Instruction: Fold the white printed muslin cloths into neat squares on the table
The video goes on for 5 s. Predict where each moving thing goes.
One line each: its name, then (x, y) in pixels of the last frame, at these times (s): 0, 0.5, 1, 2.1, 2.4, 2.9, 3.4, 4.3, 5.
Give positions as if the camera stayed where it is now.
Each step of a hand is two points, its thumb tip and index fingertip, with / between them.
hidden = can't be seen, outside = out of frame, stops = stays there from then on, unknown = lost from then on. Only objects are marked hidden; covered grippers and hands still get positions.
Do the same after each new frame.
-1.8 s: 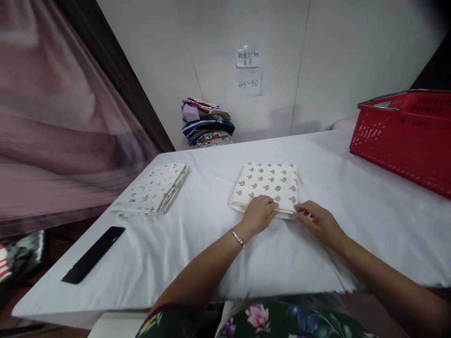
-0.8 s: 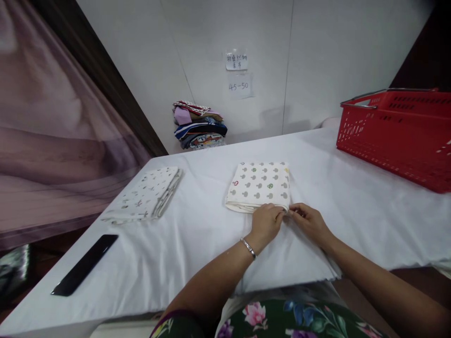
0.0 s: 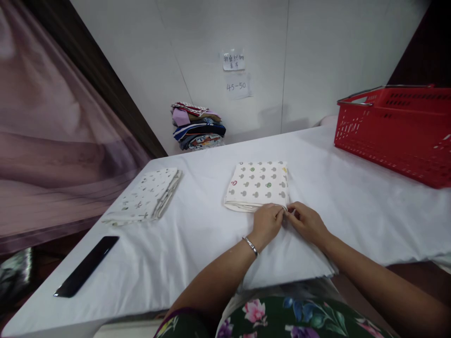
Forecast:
left hand: (282, 212)/(285, 215) (280, 212)/(282, 217) (280, 213)/(287, 214) (286, 214)/(285, 213) (288, 215)/(286, 212) (286, 212)/(285, 213) (286, 216)/(286, 216) (282, 224)/(287, 219) (275, 207)/(274, 209)

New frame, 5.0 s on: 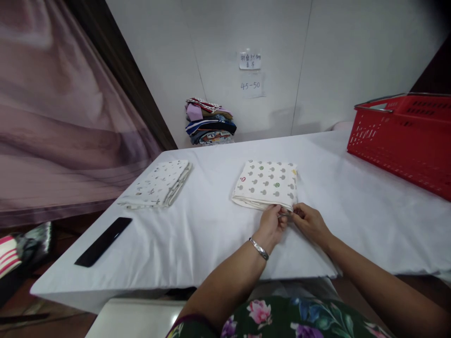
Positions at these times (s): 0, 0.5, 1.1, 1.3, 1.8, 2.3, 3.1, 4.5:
left hand: (283, 205)/(281, 207) (277, 204)/(277, 210) (280, 204)/(277, 211) (280, 205)/(278, 212) (277, 205)/(277, 212) (275, 205)/(277, 212) (273, 206)/(275, 208) (264, 202)/(264, 205)
right hand: (291, 214)/(291, 213) (291, 216)/(292, 215) (287, 204)/(285, 210) (289, 208)/(285, 211) (280, 203)/(281, 209) (279, 207)/(275, 208) (268, 200)/(270, 206) (272, 203)/(269, 204)

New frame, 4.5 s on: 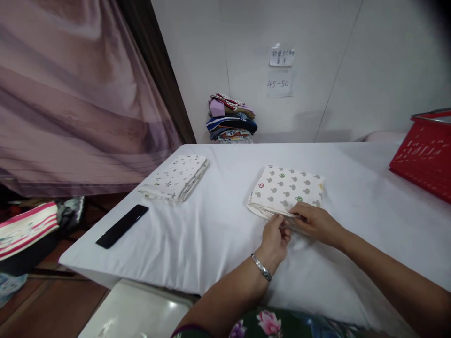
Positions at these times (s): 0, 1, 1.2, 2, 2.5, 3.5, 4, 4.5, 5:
white mushroom-print muslin cloth: (287, 193) (286, 193) (286, 193) (287, 193) (287, 192) (286, 191) (287, 197) (288, 198) (305, 197)
left hand: (284, 215)/(283, 218) (285, 220)/(284, 223) (284, 219)/(283, 223) (283, 215)/(283, 224) (262, 213)/(267, 206) (275, 219)/(280, 201) (277, 221)/(281, 203) (264, 189)/(262, 180) (284, 208)/(277, 194)
right hand: (294, 218)/(290, 219) (288, 217)/(289, 221) (289, 213)/(291, 219) (290, 222)/(288, 222) (291, 222)/(283, 218) (293, 226)/(280, 218) (297, 194)/(296, 184) (306, 194)/(309, 184) (326, 186)/(325, 176)

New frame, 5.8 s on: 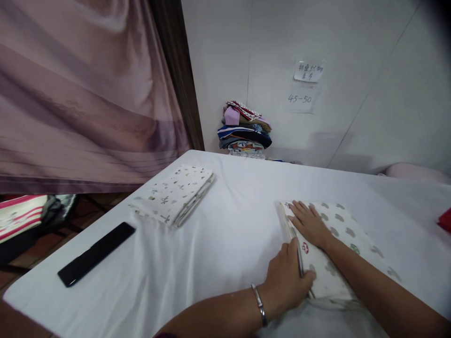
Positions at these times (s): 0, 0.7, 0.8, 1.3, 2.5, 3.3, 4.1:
white mushroom-print muslin cloth: (330, 249) (332, 249) (330, 249) (333, 249) (339, 242) (350, 244) (350, 241)
left hand: (312, 275)/(300, 240) (323, 292)/(315, 276) (323, 292)/(315, 275) (323, 292)/(319, 279) (340, 315)/(341, 292) (314, 242)/(318, 246) (308, 240)/(316, 238)
right hand: (290, 218)/(288, 205) (289, 217)/(287, 205) (289, 216)/(287, 205) (290, 234)/(286, 218) (383, 237)/(389, 222) (362, 282)/(353, 282) (352, 286)/(345, 269)

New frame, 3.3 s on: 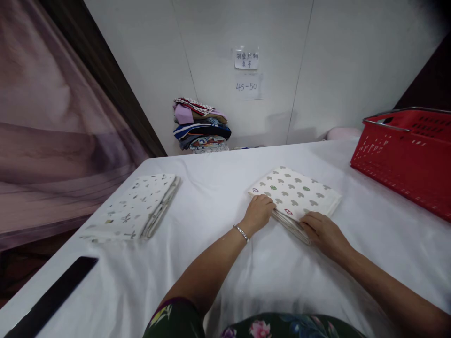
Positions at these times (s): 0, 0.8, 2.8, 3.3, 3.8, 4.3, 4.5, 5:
white mushroom-print muslin cloth: (294, 200) (293, 198) (292, 197) (275, 203) stops
left hand: (271, 208)/(275, 210) (267, 208)/(272, 204) (261, 191)/(255, 186) (240, 207)/(235, 200) (285, 211)/(287, 205) (307, 207)/(302, 207) (301, 205)/(302, 208) (316, 212)/(303, 207)
right hand: (302, 223)/(299, 225) (297, 228)/(293, 219) (302, 235)/(288, 219) (297, 248)/(281, 235) (317, 208)/(315, 211) (311, 205)/(315, 212) (312, 204)/(316, 212) (316, 209)/(312, 208)

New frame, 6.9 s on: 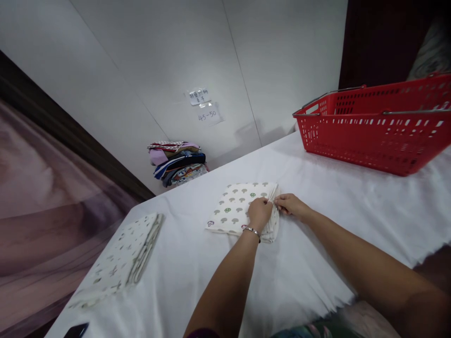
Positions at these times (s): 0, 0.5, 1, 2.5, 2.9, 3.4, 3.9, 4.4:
left hand: (269, 204)/(271, 205) (276, 204)/(271, 205) (270, 205)/(272, 206) (270, 206)/(272, 207) (272, 206)/(270, 202) (271, 206)/(270, 203) (272, 205)/(270, 202) (278, 207)/(271, 204)

